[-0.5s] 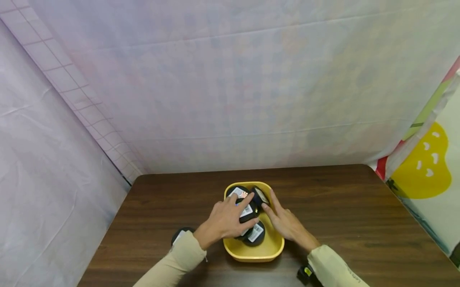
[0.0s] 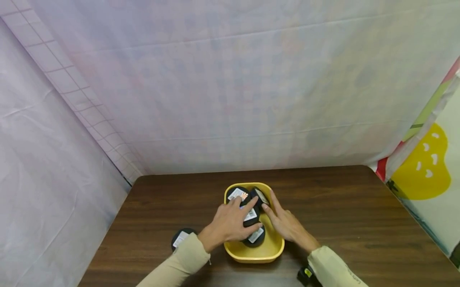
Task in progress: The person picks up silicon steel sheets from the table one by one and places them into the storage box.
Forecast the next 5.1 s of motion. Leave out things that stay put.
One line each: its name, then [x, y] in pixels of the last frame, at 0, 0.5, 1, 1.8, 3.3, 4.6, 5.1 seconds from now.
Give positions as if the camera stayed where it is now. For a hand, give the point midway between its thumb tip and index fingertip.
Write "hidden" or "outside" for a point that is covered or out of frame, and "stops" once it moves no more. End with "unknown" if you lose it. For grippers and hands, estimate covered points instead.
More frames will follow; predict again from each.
black round disc with white label: [249, 215] [253, 217] [255, 219] [257, 221] [262, 222] stops
left hand: [266, 208] [269, 210] [270, 211] [272, 214] [271, 215] [247, 206] [226, 205]

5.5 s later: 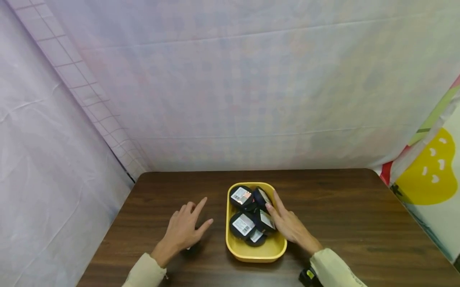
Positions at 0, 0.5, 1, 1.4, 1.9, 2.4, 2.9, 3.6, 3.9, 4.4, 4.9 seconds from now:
black round disc with white label: [189, 237] [189, 237] [189, 237] [189, 237] [189, 237] [189, 237] [189, 237] [192, 236] [190, 233] [189, 229] [192, 226]
left hand: [217, 207] [211, 210] [209, 215] [208, 219] [208, 223] [209, 229] [210, 229] [209, 226] [208, 223] [207, 219] [209, 216]

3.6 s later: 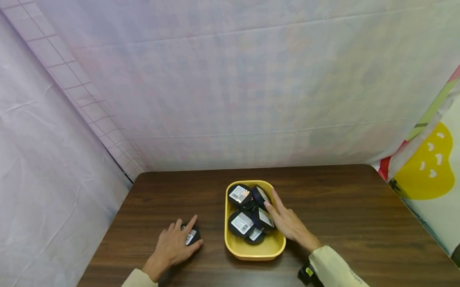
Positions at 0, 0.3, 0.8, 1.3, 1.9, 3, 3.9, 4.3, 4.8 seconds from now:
black round disc with white label: [190, 236] [188, 233] [187, 230] [190, 226] [194, 222] [216, 214] [233, 211] [238, 211] [241, 212]
left hand: [208, 225] [207, 223] [206, 219] [207, 215] [212, 211] [234, 203] [251, 202] [255, 202] [258, 203]

